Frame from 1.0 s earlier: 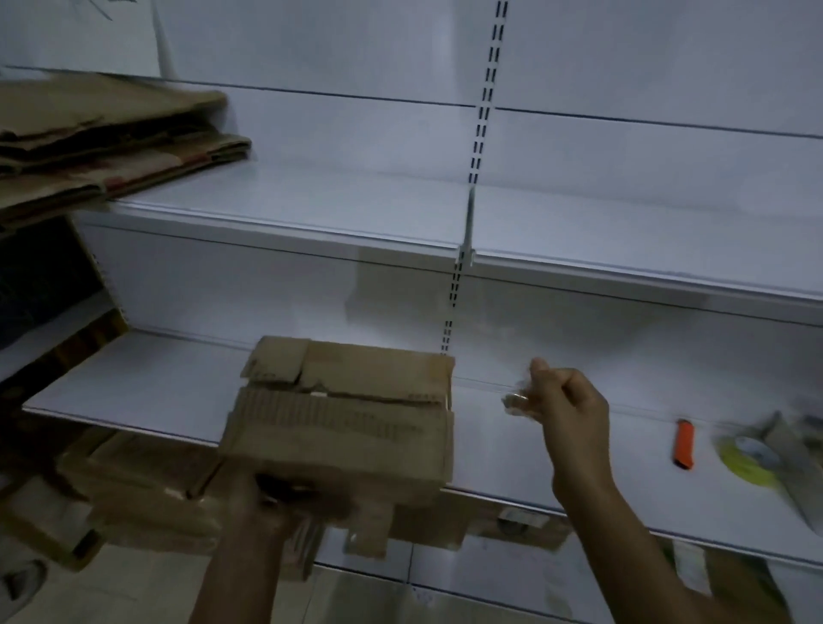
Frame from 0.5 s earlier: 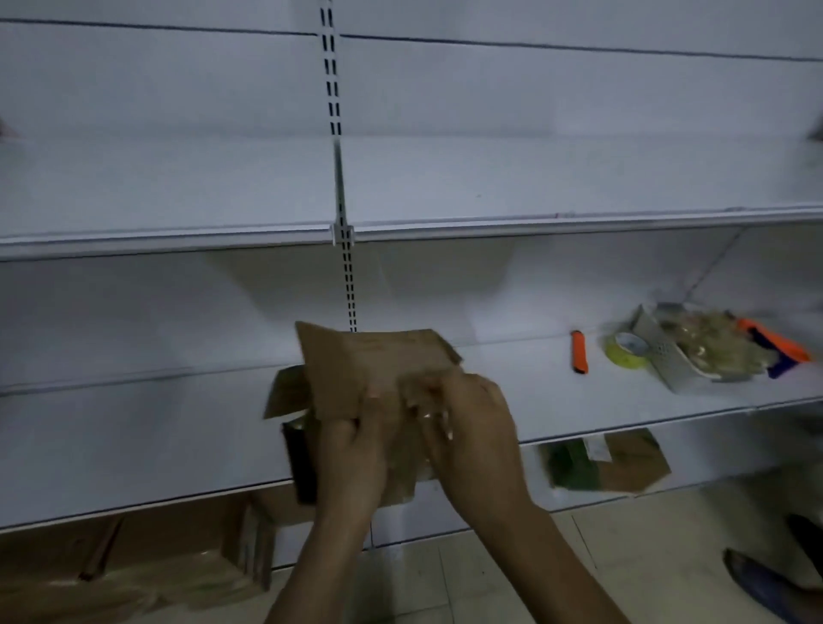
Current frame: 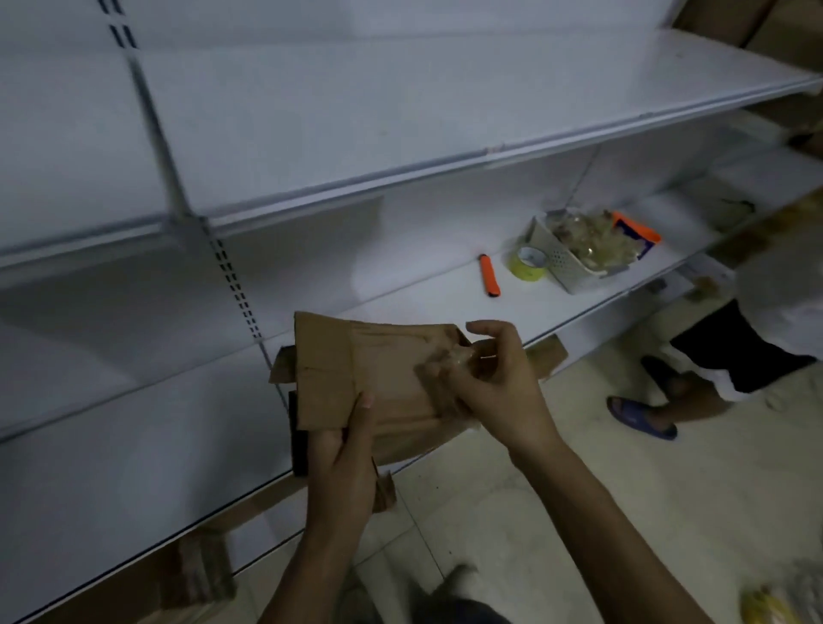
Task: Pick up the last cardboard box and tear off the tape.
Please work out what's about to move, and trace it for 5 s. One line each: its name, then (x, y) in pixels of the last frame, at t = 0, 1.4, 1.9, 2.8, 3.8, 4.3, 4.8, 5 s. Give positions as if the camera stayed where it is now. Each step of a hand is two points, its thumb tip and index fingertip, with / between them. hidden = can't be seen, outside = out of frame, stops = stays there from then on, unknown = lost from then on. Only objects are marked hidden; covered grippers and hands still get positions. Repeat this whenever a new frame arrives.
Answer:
small brown cardboard box: (379, 392) (610, 222) (621, 246) (700, 326) outside outside outside outside
strip of clear tape: (453, 362) (657, 244) (617, 250) hidden hidden hidden hidden hidden
left hand: (366, 393)/(345, 359) (595, 214)/(604, 220) (616, 240)/(610, 256) (696, 372)/(698, 361) outside outside outside outside
right hand: (437, 361)/(457, 331) (666, 237)/(659, 236) (612, 252)/(614, 248) (695, 268)/(684, 281) (682, 584)/(621, 555) (481, 540)/(436, 556) (328, 522)/(319, 546) (267, 530)/(267, 550)

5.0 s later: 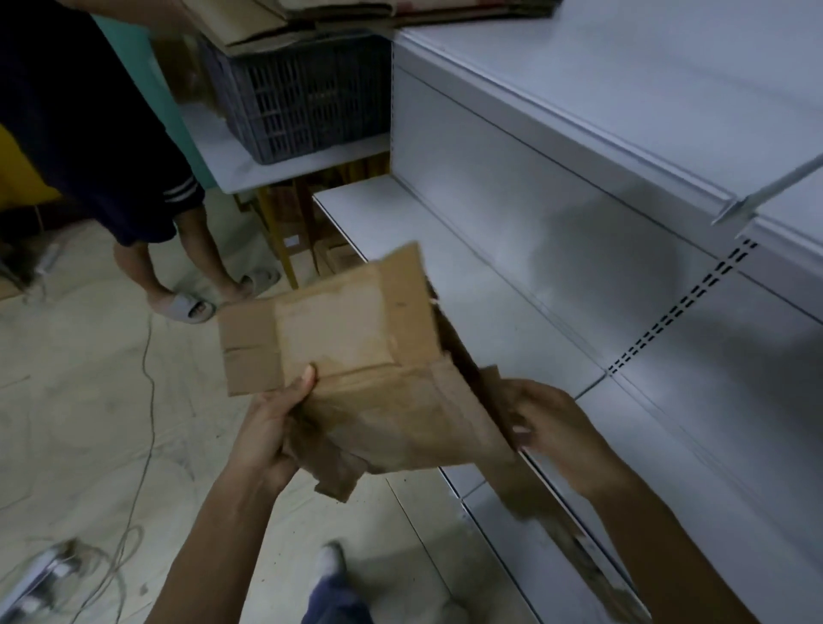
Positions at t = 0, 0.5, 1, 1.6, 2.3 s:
small brown cardboard box: (373, 380) (425, 341) (432, 273) (370, 142) outside
left hand: (317, 368)/(337, 375) (368, 280)/(354, 269) (382, 201)/(376, 184) (297, 59)/(286, 8) outside
right hand: (497, 385)/(482, 391) (493, 304)/(508, 283) (547, 213)/(543, 183) (429, 167)/(434, 170) outside

